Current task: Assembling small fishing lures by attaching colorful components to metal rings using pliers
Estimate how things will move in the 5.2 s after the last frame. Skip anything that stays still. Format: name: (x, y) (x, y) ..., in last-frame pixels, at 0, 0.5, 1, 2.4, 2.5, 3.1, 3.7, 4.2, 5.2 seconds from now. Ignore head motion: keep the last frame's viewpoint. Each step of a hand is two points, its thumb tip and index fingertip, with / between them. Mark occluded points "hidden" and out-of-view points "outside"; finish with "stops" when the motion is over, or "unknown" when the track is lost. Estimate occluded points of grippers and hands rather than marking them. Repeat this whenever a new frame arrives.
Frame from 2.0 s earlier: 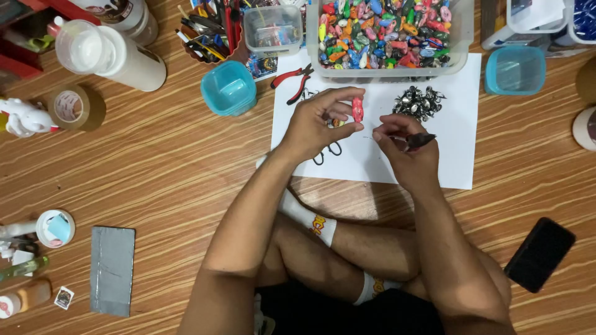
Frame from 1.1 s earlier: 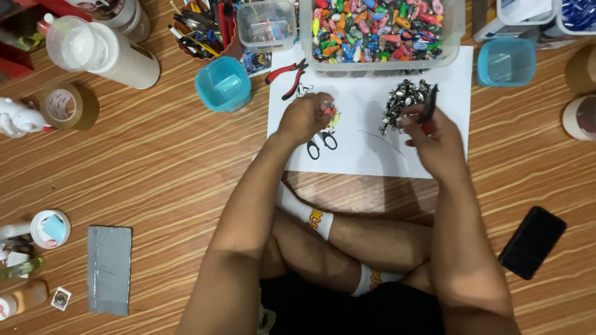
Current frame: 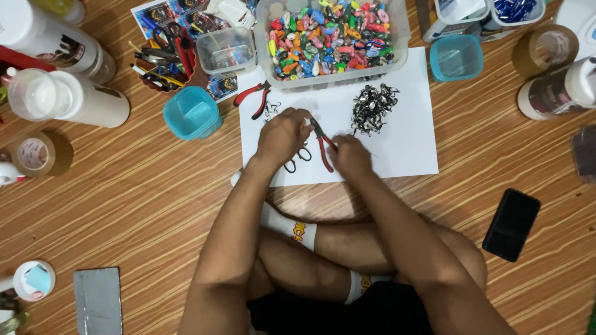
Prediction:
red-handled needle-nose pliers: (322, 141) (298, 161) stops
small metal fishing hook: hidden hidden hidden hidden hidden (338, 125) (328, 119) (329, 122) (331, 126)
thin threading line: hidden hidden hidden hidden hidden (345, 122) hidden hidden (363, 120)
left hand: (308, 131)/(309, 118) (282, 116)/(283, 108) (281, 119)/(284, 112) (292, 121)/(296, 112) (289, 120)/(293, 112) (338, 115)/(339, 104) (325, 113)/(325, 101) (327, 115)/(327, 106) (332, 124)/(331, 106)
right hand: (330, 151)/(334, 144) (343, 147)/(346, 145) (344, 144)/(348, 142) (355, 137)/(361, 135) (357, 137)/(362, 136) (348, 122)/(350, 121) (386, 106)/(373, 114) (400, 105)/(379, 123) (400, 103)/(396, 100)

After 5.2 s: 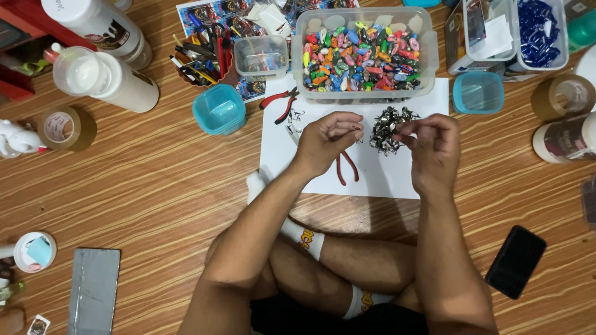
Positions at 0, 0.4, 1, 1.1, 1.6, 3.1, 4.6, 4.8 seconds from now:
small metal fishing hook: (359, 138) (364, 130) (377, 141) (377, 141) (367, 143) (366, 136) hidden hidden
thin threading line: (391, 136) hidden hidden hidden hidden (369, 136) hidden hidden
left hand: (361, 136)/(362, 119) (362, 139)/(365, 123) (369, 147)/(375, 133) (369, 147)/(375, 135) (368, 156)/(366, 115) (365, 142)/(365, 137) (381, 83)/(360, 62) (381, 83)/(359, 66)
right hand: (429, 124)/(426, 121) (455, 143)/(451, 138) (456, 139)/(451, 136) (453, 140)/(448, 137) (371, 149)/(366, 149) (372, 142)/(367, 130) (407, 118)/(408, 111) (409, 116)/(406, 105)

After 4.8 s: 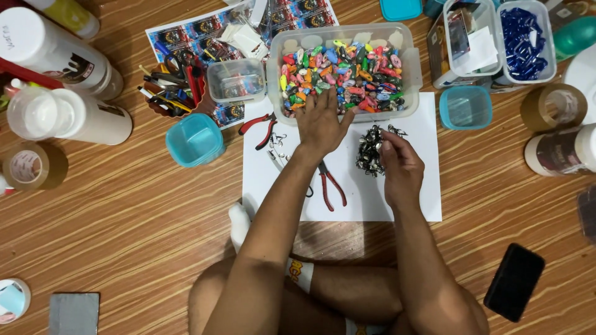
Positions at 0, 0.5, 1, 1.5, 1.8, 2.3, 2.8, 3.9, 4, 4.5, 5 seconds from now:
pink lure body: hidden hidden (338, 103) (347, 159) (353, 155) (349, 151) (343, 154) (357, 171) (354, 172) (360, 164) (349, 166)
small metal fishing hook: hidden hidden hidden (354, 195) (355, 196) (371, 218) hidden hidden hidden hidden hidden
thin threading line: hidden (382, 127) (382, 128) (373, 167) (368, 188) (379, 206) (357, 182) hidden hidden hidden (363, 183)
left hand: (355, 110)/(333, 91) (333, 98)/(334, 88) (341, 109)/(338, 86) (349, 176)/(345, 151) (349, 162)/(352, 143) (340, 149)/(349, 133) (329, 150)/(345, 132) (359, 162)/(358, 159) (355, 159)/(352, 156) (368, 174)/(364, 156) (338, 168)/(349, 143)
right hand: (386, 146)/(382, 135) (389, 146)/(386, 134) (389, 145)/(384, 136) (356, 167)/(356, 159) (384, 160)/(371, 152) (384, 172)/(381, 162) (364, 184)/(364, 175) (358, 178)/(356, 178) (356, 179)/(357, 181) (365, 177)/(371, 167) (367, 189)/(370, 179)

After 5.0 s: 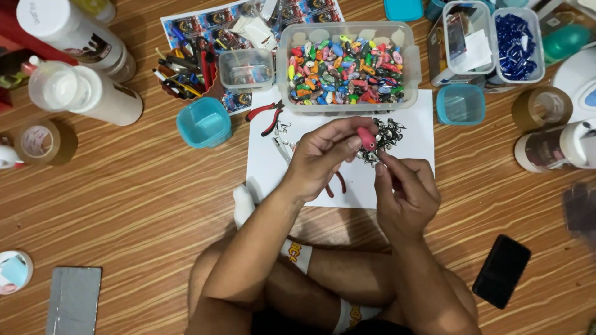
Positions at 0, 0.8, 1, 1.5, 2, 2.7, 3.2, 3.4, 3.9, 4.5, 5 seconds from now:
pink lure body: (366, 139) (359, 138) (361, 139) (375, 153) (374, 154) (371, 160) (367, 167) (369, 155) (371, 164) (376, 158) (375, 163)
thin threading line: (377, 157) (372, 166) (374, 167) (376, 166) (374, 167) hidden hidden hidden hidden (378, 171) (377, 176)
left hand: (357, 139)/(367, 117) (345, 131)/(362, 120) (348, 133)/(364, 123) (363, 145)/(381, 136) (364, 147)/(380, 137) (364, 148)/(378, 142) (363, 153)/(370, 152) (360, 150)/(374, 140) (384, 178)/(371, 151) (372, 158)/(382, 142) (364, 157)/(382, 149)
right hand: (380, 164)/(384, 154) (372, 165)/(375, 160) (373, 167)/(376, 162) (378, 167)/(383, 162) (378, 169)/(382, 162) (375, 172)/(376, 167) (366, 173)/(370, 169) (368, 172)/(375, 165) (364, 176)/(368, 180) (382, 173)/(383, 169) (380, 180)/(383, 173)

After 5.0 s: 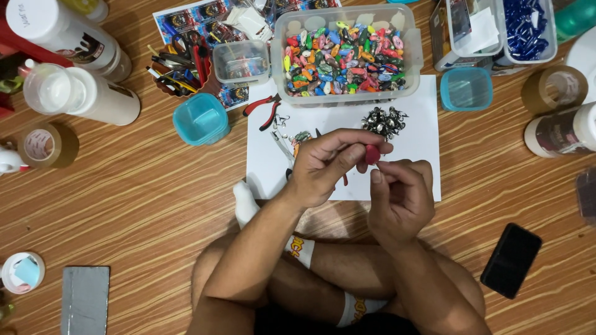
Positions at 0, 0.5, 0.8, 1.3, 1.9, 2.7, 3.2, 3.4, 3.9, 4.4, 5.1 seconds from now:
pink lure body: (372, 154) (372, 155) (374, 157) (372, 157) (366, 170) (362, 158) (349, 133) (369, 141) (362, 144) (363, 148) (365, 151)
small metal fishing hook: hidden hidden hidden (369, 188) (356, 195) hidden hidden hidden hidden hidden (345, 153)
thin threading line: (375, 167) (375, 168) (375, 169) (375, 169) hidden hidden hidden hidden hidden hidden (381, 152)
left hand: (360, 148)/(379, 139) (363, 148)/(379, 140) (365, 149)/(381, 141) (363, 150)/(377, 144) (360, 164)/(372, 158) (369, 174)/(362, 145) (360, 143)/(342, 125) (381, 149)/(369, 136) (369, 141)/(368, 138) (361, 148)/(365, 142) (373, 159)/(373, 152)
right hand: (378, 171)/(382, 163) (378, 170)/(381, 167) (377, 169)/(380, 166) (381, 167)/(380, 164) (368, 173)/(363, 165) (353, 173)/(357, 171) (353, 167)/(355, 164) (368, 154)/(370, 152) (419, 137)/(424, 130) (376, 148)/(373, 140) (384, 147)/(386, 151)

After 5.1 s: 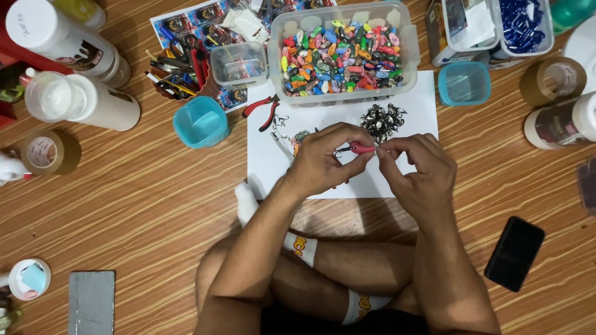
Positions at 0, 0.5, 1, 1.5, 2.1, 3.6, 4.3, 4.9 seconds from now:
pink lure body: (361, 148) (360, 149) (360, 150) (361, 153) (357, 154) (375, 141) stops
small metal fishing hook: (341, 151) (343, 149) (342, 148) (345, 155) (339, 152) (359, 138) (363, 139) (367, 139)
left hand: (369, 156)/(369, 149) (367, 155)/(366, 149) (364, 155)/(365, 149) (367, 158)/(366, 154) (362, 157)/(360, 155) (369, 160)/(372, 122) (360, 141)/(368, 138) (359, 133)/(368, 127)
right hand: (380, 144)/(383, 148) (383, 147)/(388, 153) (386, 149)/(391, 155) (384, 150)/(389, 156) (387, 153)/(395, 160) (379, 146)/(379, 134) (378, 147)/(380, 138) (381, 144)/(385, 134)

